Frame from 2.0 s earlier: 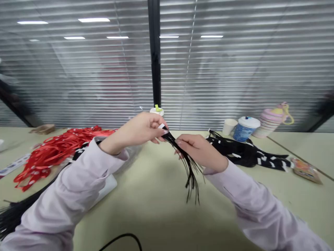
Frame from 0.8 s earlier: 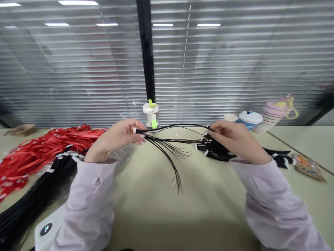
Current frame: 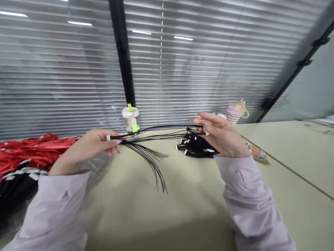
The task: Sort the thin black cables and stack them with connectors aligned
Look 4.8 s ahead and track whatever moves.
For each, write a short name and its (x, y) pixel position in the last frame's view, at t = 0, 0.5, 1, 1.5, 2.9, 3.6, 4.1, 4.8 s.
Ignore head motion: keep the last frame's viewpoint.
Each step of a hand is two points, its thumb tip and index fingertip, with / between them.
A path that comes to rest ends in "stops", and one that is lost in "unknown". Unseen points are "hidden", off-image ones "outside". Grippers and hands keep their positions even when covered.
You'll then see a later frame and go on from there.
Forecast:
thin black cable bundle with white connectors: (147, 139) (149, 140) (147, 140) (152, 181) (191, 231) (168, 242) (167, 228) (167, 237)
left hand: (124, 143)/(124, 144) (126, 144)/(126, 145) (111, 128)/(110, 123) (125, 159)/(125, 157) (163, 199)/(159, 207) (145, 193)/(148, 202) (140, 189)/(144, 197) (144, 185)/(147, 197)
right hand: (205, 126)/(203, 115) (200, 129)/(201, 117) (183, 153)/(181, 142) (204, 200)/(202, 179) (243, 122)/(206, 141) (147, 193)/(154, 202) (165, 198)/(173, 192) (164, 233)/(172, 236)

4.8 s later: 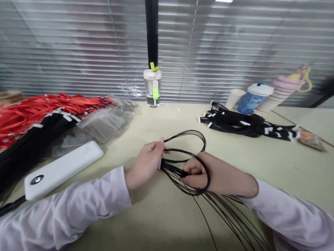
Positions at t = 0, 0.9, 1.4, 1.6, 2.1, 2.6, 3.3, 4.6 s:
thin black cable bundle with white connectors: (189, 188) (195, 210) (197, 210) (198, 211) (198, 211) (194, 203) (193, 200) (198, 213)
left hand: (166, 139)/(167, 153) (162, 155)/(169, 165) (160, 154)/(168, 164) (162, 157)/(170, 166) (162, 158)/(171, 165) (163, 150)/(166, 164) (165, 150)/(166, 162) (173, 158)/(174, 177)
right hand: (186, 184)/(195, 188) (178, 180)/(188, 192) (175, 178)/(176, 184) (175, 180)/(177, 187) (178, 180)/(178, 187) unknown

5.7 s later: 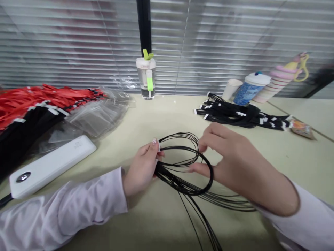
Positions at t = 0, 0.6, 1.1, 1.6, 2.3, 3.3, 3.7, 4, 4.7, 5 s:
thin black cable bundle with white connectors: (187, 187) (189, 198) (189, 197) (189, 186) (191, 194) (193, 197) (193, 198) (189, 185) (190, 195) (192, 201)
left hand: (158, 142)/(162, 154) (161, 144)/(165, 157) (162, 144)/(166, 158) (161, 143)/(165, 157) (164, 147)/(165, 162) (167, 152)/(166, 169) (168, 152)/(167, 168) (159, 143)/(163, 155) (159, 144)/(163, 158) (159, 146)/(164, 159)
right hand: (192, 163)/(204, 157) (174, 172)/(177, 178) (171, 172)/(175, 177) (225, 141)/(227, 150) (188, 150)/(180, 148) (184, 155)/(183, 150) (181, 151)/(179, 147) (200, 156)/(219, 156) (174, 172)/(185, 183) (172, 174)/(183, 186)

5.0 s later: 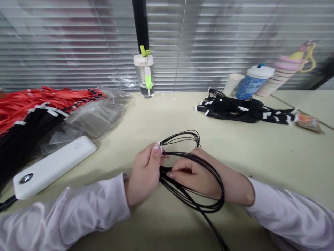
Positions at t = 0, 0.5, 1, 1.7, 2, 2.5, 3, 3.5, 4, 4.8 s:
thin black cable bundle with white connectors: (193, 199) (192, 198) (189, 184) (193, 194) (191, 195) (193, 199) (192, 199) (192, 200) (186, 186) (191, 192)
left hand: (159, 144)/(164, 158) (159, 142)/(162, 157) (159, 143)/(164, 154) (164, 146)/(165, 163) (164, 146)/(164, 163) (167, 147)/(165, 164) (166, 145)/(166, 165) (168, 147)/(167, 166) (159, 140)/(163, 154) (163, 141)/(166, 158)
right hand: (173, 172)/(184, 184) (176, 171)/(177, 176) (236, 119)/(252, 136) (186, 146)/(179, 144) (182, 149)/(183, 152) (177, 150)/(182, 152) (180, 153)/(183, 156) (175, 156)/(181, 159) (188, 168)/(208, 178) (176, 170)/(183, 178)

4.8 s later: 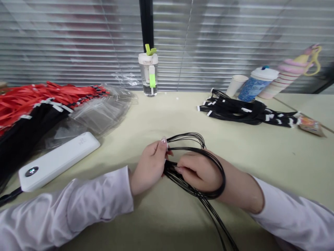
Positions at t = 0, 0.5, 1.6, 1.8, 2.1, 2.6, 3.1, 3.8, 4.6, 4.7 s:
thin black cable bundle with white connectors: (194, 190) (194, 183) (197, 191) (198, 191) (198, 192) (197, 194) stops
left hand: (167, 139)/(170, 156) (167, 141)/(170, 155) (173, 146)/(173, 163) (174, 147)/(174, 163) (174, 149)/(175, 164) (174, 148)/(174, 164) (173, 147)/(173, 165) (173, 145)/(172, 162) stops

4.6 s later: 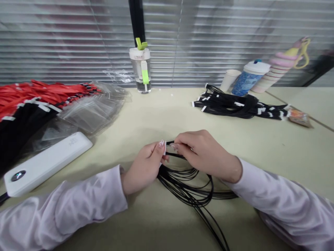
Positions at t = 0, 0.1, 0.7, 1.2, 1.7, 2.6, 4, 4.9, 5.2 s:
thin black cable bundle with white connectors: (188, 188) (188, 188) (188, 189) (195, 197) (195, 197) (195, 206) stops
right hand: (177, 145)/(179, 152) (177, 145)/(178, 152) (176, 145)/(178, 147) (195, 132)/(202, 121) (179, 171)/(193, 184) (173, 180)/(177, 188) (173, 179)/(179, 189) (171, 179)/(178, 188) (172, 178)/(176, 186)

